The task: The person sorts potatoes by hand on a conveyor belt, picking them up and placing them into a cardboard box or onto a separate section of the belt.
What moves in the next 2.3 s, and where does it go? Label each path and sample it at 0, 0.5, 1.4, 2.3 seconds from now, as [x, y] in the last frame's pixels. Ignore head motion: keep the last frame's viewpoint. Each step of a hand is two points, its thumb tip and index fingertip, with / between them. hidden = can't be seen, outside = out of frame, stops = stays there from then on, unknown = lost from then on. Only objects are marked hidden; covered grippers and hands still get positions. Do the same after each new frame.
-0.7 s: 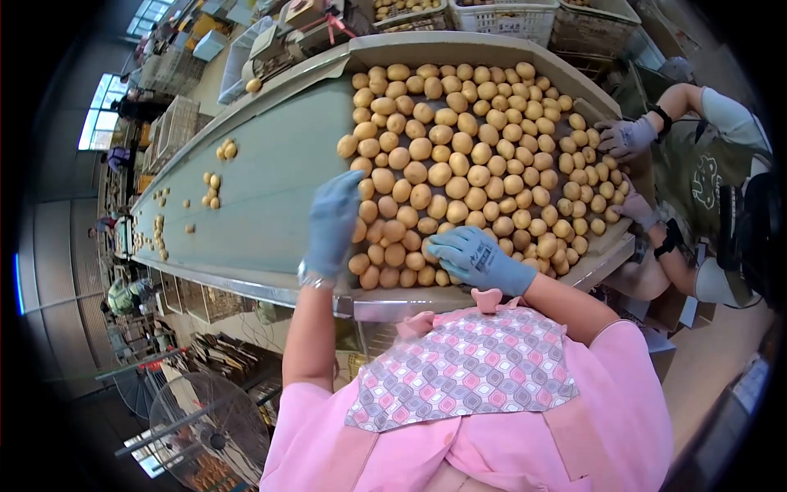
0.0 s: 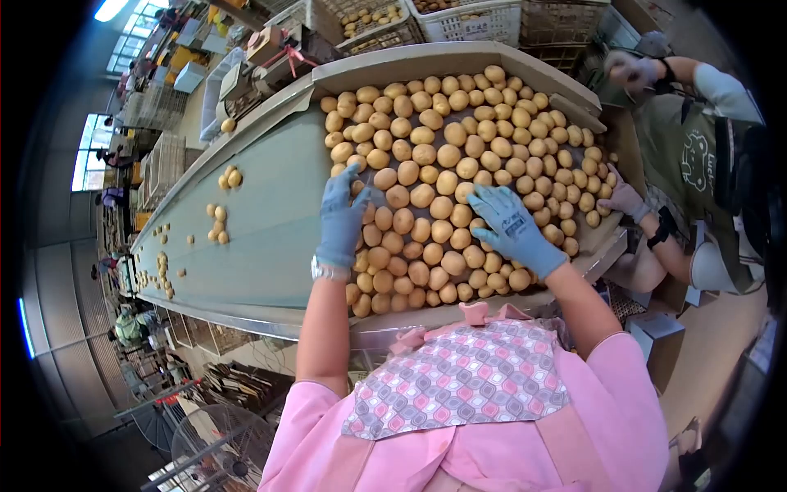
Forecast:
yellow-brown potato: hidden [316, 173] [446, 200] hidden
left hand: [367, 193]/[356, 164] [386, 256]/[372, 235] [352, 136]/[357, 127] [390, 254]/[368, 228]
right hand: [477, 222]/[472, 199] [439, 103]/[426, 109] [381, 161]/[379, 148] [450, 207]/[439, 208]

